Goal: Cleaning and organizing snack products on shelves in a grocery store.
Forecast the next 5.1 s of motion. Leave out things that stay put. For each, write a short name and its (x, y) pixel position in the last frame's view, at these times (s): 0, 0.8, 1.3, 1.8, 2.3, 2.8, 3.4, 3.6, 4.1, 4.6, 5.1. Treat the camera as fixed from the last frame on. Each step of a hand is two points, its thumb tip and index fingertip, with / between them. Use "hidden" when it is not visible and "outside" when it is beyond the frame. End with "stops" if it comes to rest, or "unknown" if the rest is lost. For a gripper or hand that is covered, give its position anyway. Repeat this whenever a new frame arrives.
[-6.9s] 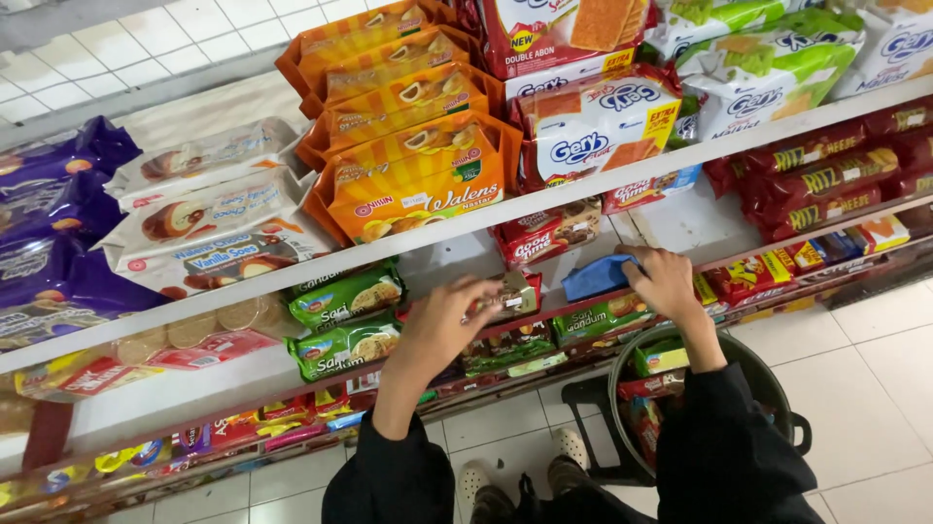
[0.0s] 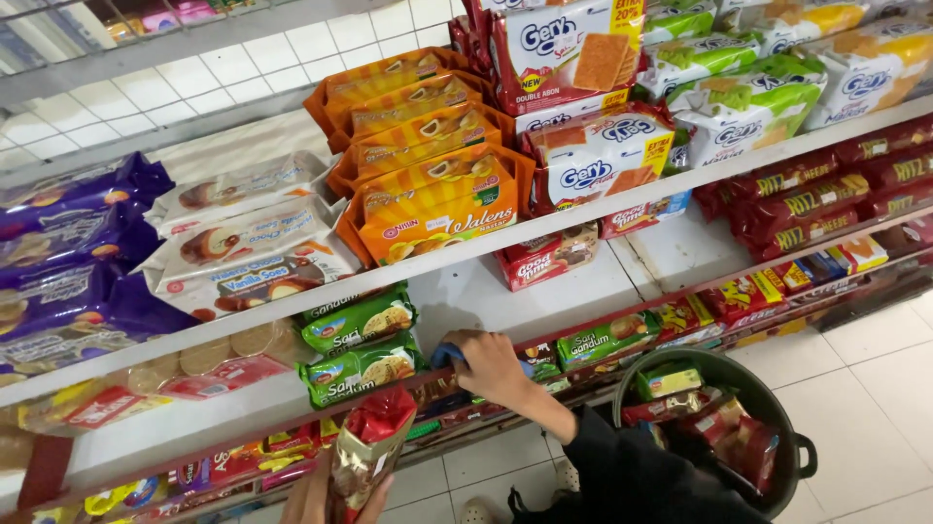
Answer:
blue cleaning cloth: (452, 357) (570, 334) (522, 329) (477, 325) (586, 376) (468, 444) (579, 404) (504, 369) (507, 462) (531, 410) (518, 475)
red and gold Good Time cookie pack: (367, 448) (358, 437) (313, 501) (314, 497) (421, 445) (441, 398) (436, 431) (491, 426) (442, 389) (495, 404) (458, 407)
left hand: (383, 476)/(322, 444) (380, 468)/(324, 433) (332, 519)/(291, 491) (336, 512)/(285, 489) (385, 451)/(414, 397) (422, 418)/(441, 398) (409, 425)/(443, 384) (458, 412)/(485, 391) (410, 388)/(455, 365) (469, 399)/(476, 376) (417, 403)/(449, 374)
right hand: (461, 359)/(445, 349) (531, 336)/(510, 318) (448, 259)/(436, 241) (478, 352)/(450, 332) (583, 347)/(579, 336) (492, 476)/(447, 437) (600, 390)/(583, 385) (522, 407)/(505, 341) (514, 490)/(501, 446) (534, 434)/(538, 383) (537, 496)/(520, 457)

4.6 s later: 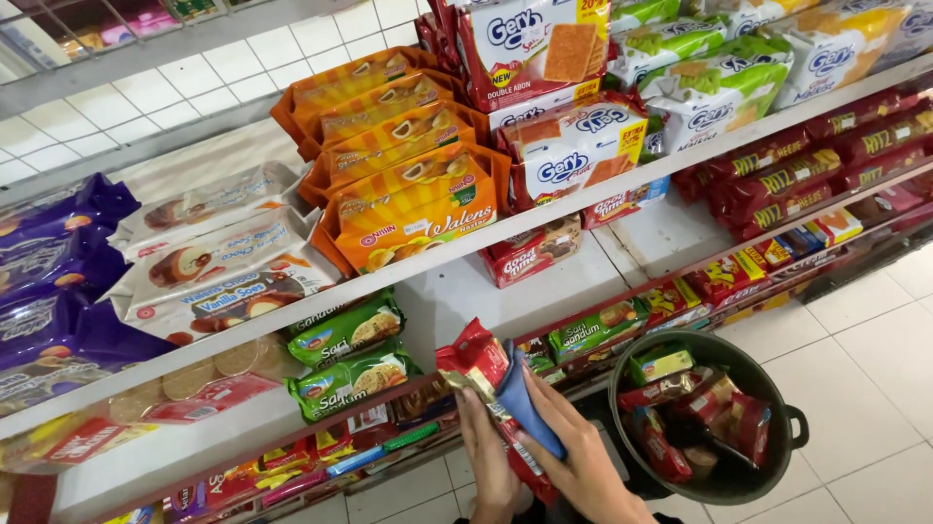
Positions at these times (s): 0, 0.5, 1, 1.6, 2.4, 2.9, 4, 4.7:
blue cleaning cloth: (525, 405) (518, 470) (487, 393) (615, 445) (525, 473) (649, 437) (648, 438) (633, 444)
red and gold Good Time cookie pack: (490, 400) (453, 408) (469, 407) (468, 435) (447, 399) (432, 374) (459, 305) (469, 335)
left hand: (463, 399)/(468, 374) (410, 408)/(441, 375) (435, 395)/(465, 372) (409, 412)/(441, 355) (412, 395)/(427, 377) (446, 376)/(402, 342) (463, 314)/(483, 270) (498, 351)/(484, 298)
right hand: (529, 428)/(529, 376) (538, 488)/(518, 451) (519, 442)/(485, 383) (657, 467)/(638, 435) (555, 506)/(523, 471) (686, 407)/(662, 398) (685, 408)/(659, 405) (668, 421)/(643, 418)

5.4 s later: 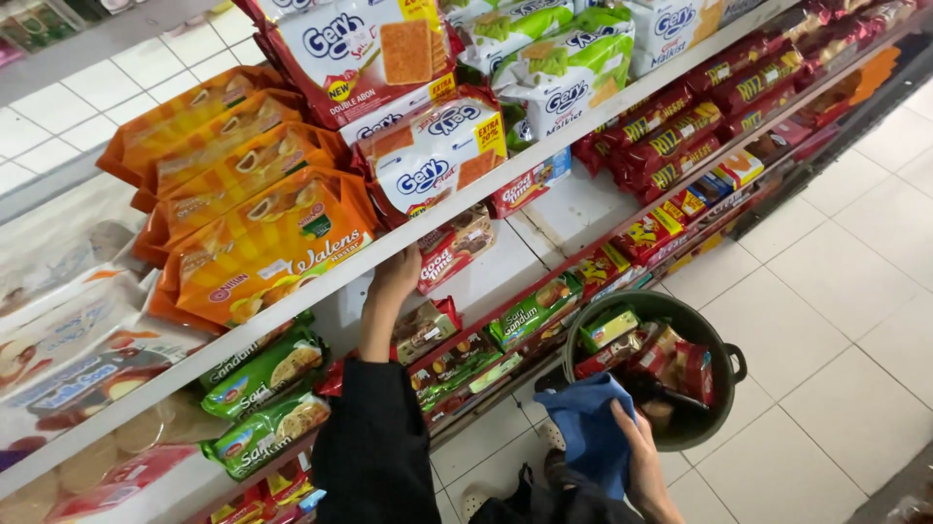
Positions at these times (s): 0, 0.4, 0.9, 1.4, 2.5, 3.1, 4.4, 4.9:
blue cleaning cloth: (590, 429) (601, 432) (607, 419) (590, 432) (638, 449) (682, 403) (630, 448) (619, 454)
red rainbow Good Time cookie pack: (692, 373) (692, 373) (692, 373) (692, 373) (692, 373) (675, 372) (505, 497) outside
left hand: (414, 248)/(411, 237) (419, 237)/(420, 236) (430, 276)/(399, 241) (591, 423)/(579, 389) (612, 438)/(603, 438) (672, 388)/(655, 368) (455, 490)/(473, 457) outside/(456, 480)
right hand: (624, 408)/(608, 402) (633, 411)/(613, 409) (637, 402)/(618, 400) (596, 426)/(587, 421) (646, 427)/(642, 452) (671, 397)/(695, 375) (662, 448)/(638, 439) (648, 455)/(623, 434)

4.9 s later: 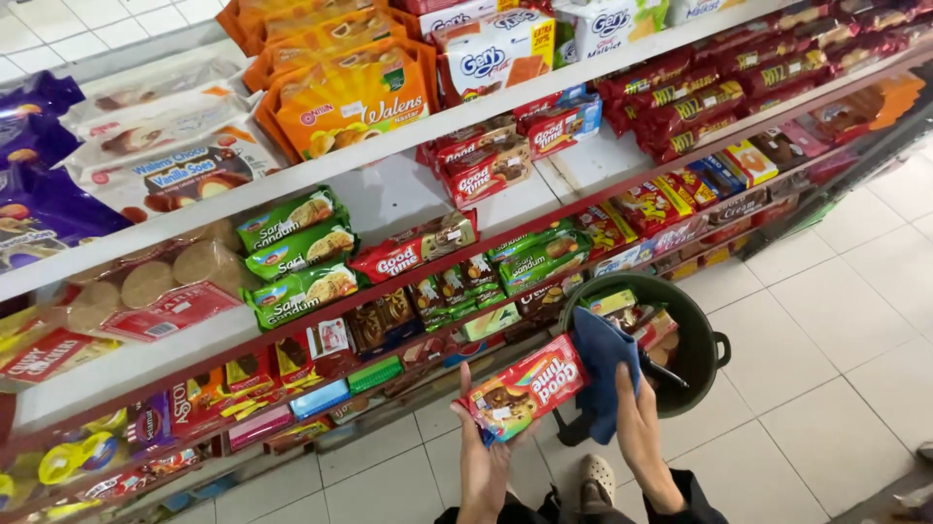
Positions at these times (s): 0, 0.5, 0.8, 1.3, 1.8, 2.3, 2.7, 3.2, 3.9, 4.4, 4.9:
blue cleaning cloth: (602, 370) (602, 385) (620, 403) (675, 358) (637, 400) (702, 361) (607, 426) (673, 347) (651, 378) (613, 457) (588, 444)
red rainbow Good Time cookie pack: (525, 389) (631, 353) (653, 356) (612, 370) (635, 393) (613, 394) (638, 389) (636, 446) (587, 435) (540, 421) (532, 421)
left hand: (453, 398)/(463, 362) (534, 389)/(532, 346) (556, 383)/(572, 348) (544, 388)/(553, 356) (556, 415)/(584, 393) (542, 418)/(560, 384) (567, 431)/(581, 393) (515, 429)/(551, 401) (519, 399)/(538, 377) (491, 386)/(505, 366) (487, 384)/(497, 367)
right hand: (626, 367)/(608, 357) (588, 422)/(588, 370) (602, 421)/(593, 392) (664, 369)/(656, 339) (614, 414)/(616, 398) (694, 375)/(682, 353) (603, 438)/(597, 425) (690, 350)/(677, 348) (658, 408)/(634, 383) (643, 479)/(597, 439) (614, 470)/(576, 422)

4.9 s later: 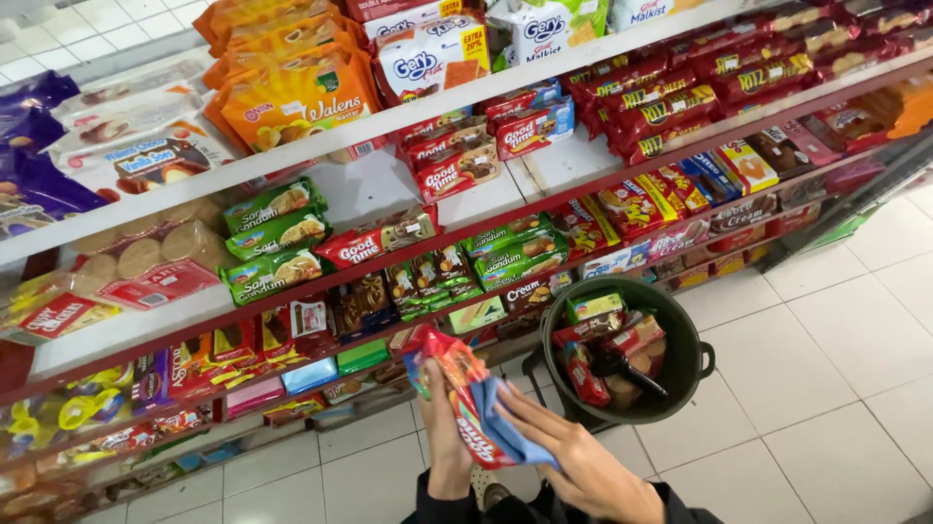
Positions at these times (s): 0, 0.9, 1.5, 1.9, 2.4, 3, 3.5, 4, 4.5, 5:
blue cleaning cloth: (507, 424) (575, 424) (550, 432) (498, 368) (508, 406) (512, 324) (510, 386) (586, 325) (501, 371) (554, 399)
red rainbow Good Time cookie pack: (459, 397) (439, 386) (470, 384) (505, 414) (463, 355) (519, 373) (468, 320) (481, 325) (453, 319) (443, 331)
left hand: (433, 363)/(452, 350) (379, 373)/(411, 344) (432, 373)/(464, 351) (468, 373)/(490, 355) (425, 341)/(467, 318) (483, 324)/(505, 308) (429, 312)/(463, 289) (436, 307)/(462, 284) (420, 307)/(455, 281) (379, 319)/(430, 279)
right hand: (528, 450)/(499, 403) (589, 414)/(564, 406) (546, 442)/(533, 400) (525, 399)/(483, 346) (541, 439)/(490, 378) (547, 344)/(501, 302) (530, 411)/(483, 355) (588, 352)/(558, 302) (528, 408)/(488, 347) (569, 377)/(538, 373)

